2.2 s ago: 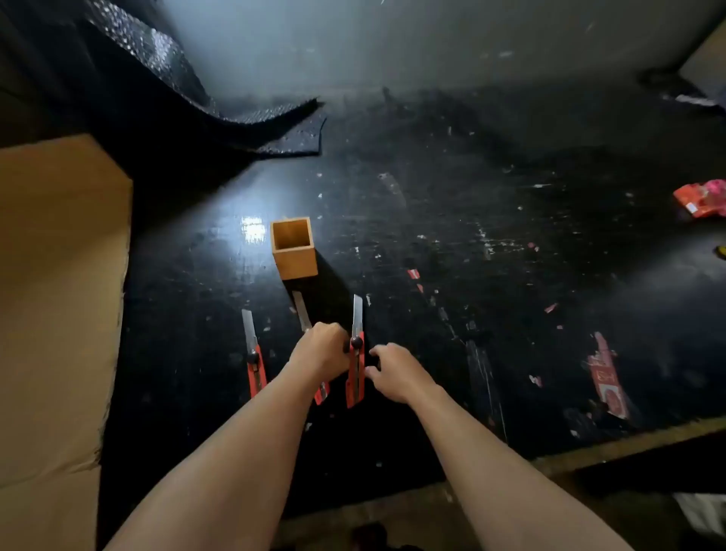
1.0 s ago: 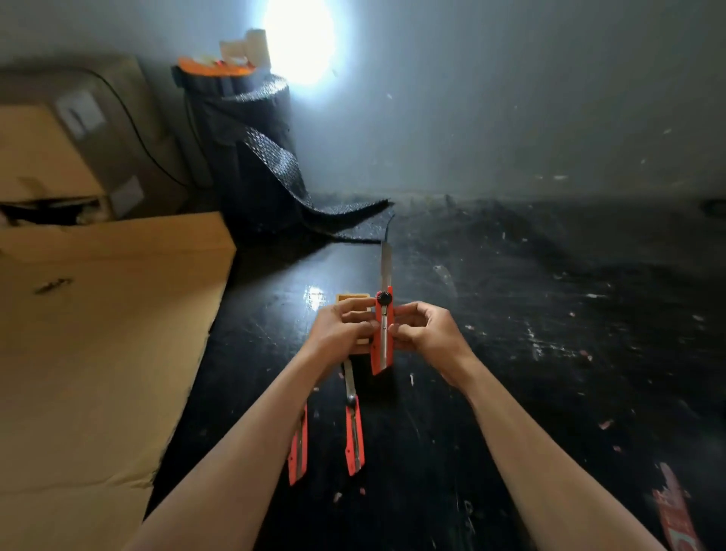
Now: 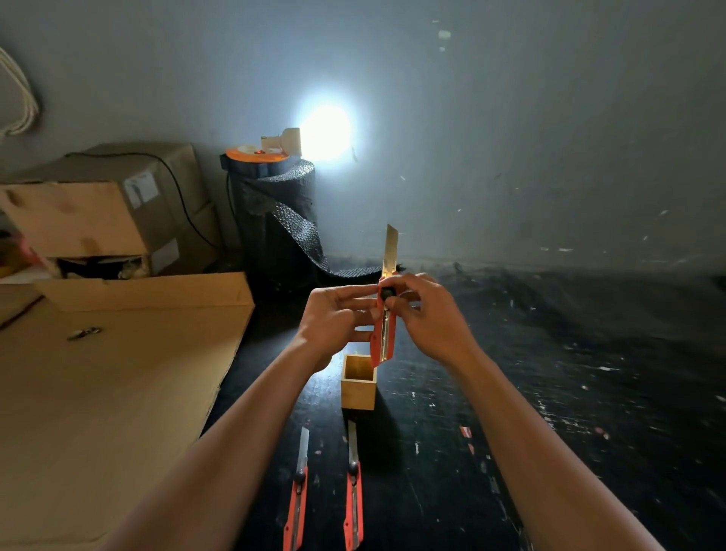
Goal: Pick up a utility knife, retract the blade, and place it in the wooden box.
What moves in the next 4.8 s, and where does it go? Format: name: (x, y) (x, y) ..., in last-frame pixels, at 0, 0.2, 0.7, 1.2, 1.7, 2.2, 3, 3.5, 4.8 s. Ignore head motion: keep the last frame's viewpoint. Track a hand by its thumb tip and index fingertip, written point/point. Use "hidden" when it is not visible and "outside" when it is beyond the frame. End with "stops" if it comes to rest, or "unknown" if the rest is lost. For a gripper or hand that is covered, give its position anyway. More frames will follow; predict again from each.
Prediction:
red utility knife: (386, 312) (382, 307) (385, 304) (382, 300) (383, 295) (386, 296) (376, 309) (364, 324) (361, 349)
left hand: (374, 317)/(381, 294) (373, 307)/(378, 286) (374, 300)/(383, 279) (372, 295)/(377, 272) (372, 292)/(376, 268) (374, 293)/(378, 268) (366, 315)/(372, 291) (357, 334)/(357, 320) (365, 377)/(348, 356)
right hand: (390, 297)/(382, 283) (386, 304)/(378, 288) (389, 311)/(382, 292) (384, 331)/(374, 309) (375, 328)/(379, 309) (380, 330)/(382, 315) (377, 330)/(388, 307) (369, 316)/(372, 305) (375, 352)/(373, 347)

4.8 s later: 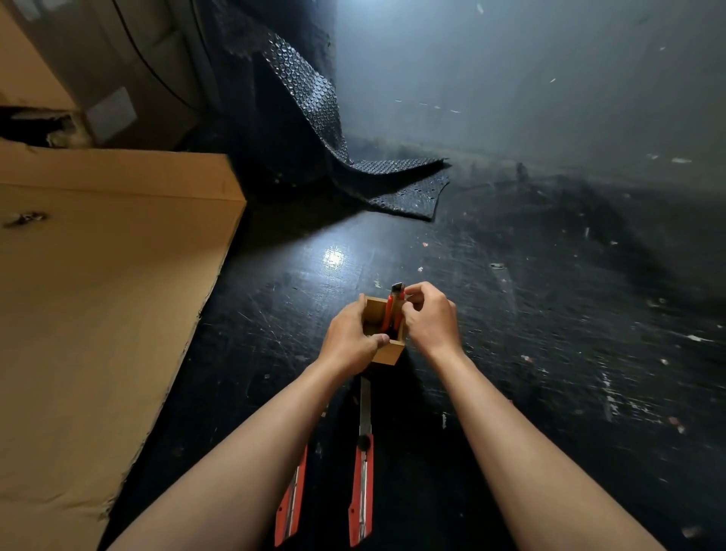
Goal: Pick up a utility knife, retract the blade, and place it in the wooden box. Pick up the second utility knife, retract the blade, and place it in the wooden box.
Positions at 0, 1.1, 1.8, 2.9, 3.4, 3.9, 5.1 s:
red utility knife: (362, 479) (364, 495) (369, 396) (443, 359) (449, 352) (435, 301) (464, 325)
left hand: (390, 336)/(369, 300) (354, 489)/(365, 465) (353, 390)/(367, 363) (407, 355)/(438, 314) (411, 351)/(449, 309) (414, 303)/(434, 252) (430, 302)/(465, 260)
right hand: (407, 302)/(405, 294) (368, 501)/(365, 476) (389, 378)/(396, 340) (450, 310)/(456, 284) (455, 302)/(463, 272) (433, 342)/(432, 297) (431, 389)/(458, 373)

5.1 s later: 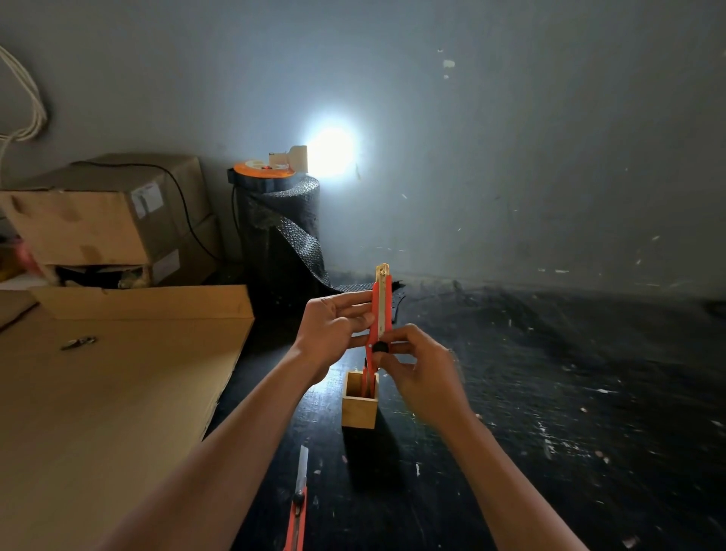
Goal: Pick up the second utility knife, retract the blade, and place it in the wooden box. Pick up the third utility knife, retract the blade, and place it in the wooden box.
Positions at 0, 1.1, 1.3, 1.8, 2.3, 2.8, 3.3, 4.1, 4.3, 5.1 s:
red utility knife: (380, 319) (377, 333) (374, 345) (367, 354) (356, 364) (355, 374) (357, 380) stops
red utility knife: (296, 517) (296, 517) (296, 517) (296, 517) (296, 517) (296, 517) (296, 517) (293, 520) (301, 518) (356, 373)
left hand: (370, 319)/(380, 298) (366, 337)/(375, 313) (363, 351)/(372, 328) (344, 369)/(343, 357) (365, 399)/(351, 375) (367, 396)/(359, 377) (344, 410)/(332, 395) (294, 533)/(296, 514) (297, 535)/(300, 511) (343, 391)/(352, 364)
right hand: (372, 352)/(380, 338) (370, 365)/(373, 353) (379, 344)/(390, 319) (371, 339)/(374, 332) (356, 347)/(361, 346) (361, 357)/(363, 356) (360, 378)/(362, 378) (296, 529)/(296, 523) (301, 531)/(301, 516) (357, 385)/(366, 370)

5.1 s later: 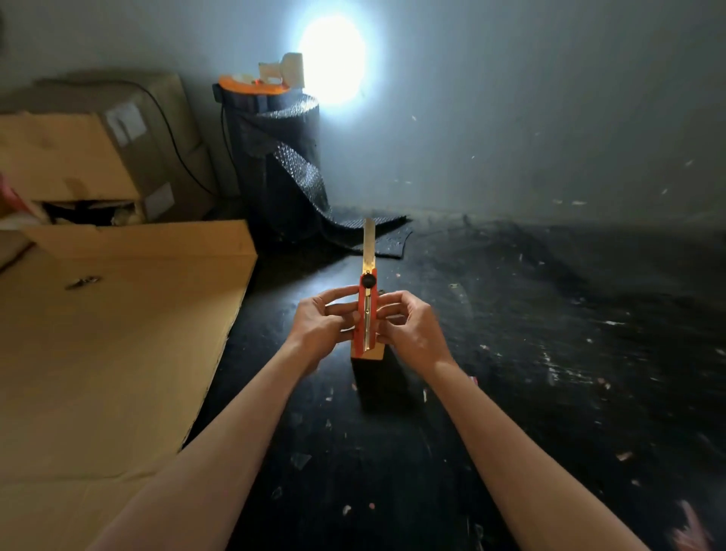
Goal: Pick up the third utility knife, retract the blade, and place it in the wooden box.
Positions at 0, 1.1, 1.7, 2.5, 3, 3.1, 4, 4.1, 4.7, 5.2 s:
red utility knife: (366, 306) (396, 256) (396, 263) (400, 256) (395, 258) (394, 256) (394, 260) (395, 262) (382, 275) (375, 295)
left hand: (353, 324)/(361, 297) (384, 275)/(393, 247) (387, 278)/(394, 246) (388, 272)/(394, 239) (386, 273)/(390, 241) (386, 271)/(389, 239) (385, 274)/(388, 243) (384, 277)/(387, 247) (364, 296)/(361, 279) (375, 330)/(352, 307)
right hand: (368, 317)/(377, 303) (396, 284)/(396, 271) (399, 300)/(395, 279) (395, 292)/(396, 274) (390, 294)/(394, 273) (393, 293)/(392, 277) (390, 301)/(390, 284) (390, 302)/(391, 287) (385, 268)/(389, 259) (378, 292)/(384, 287)

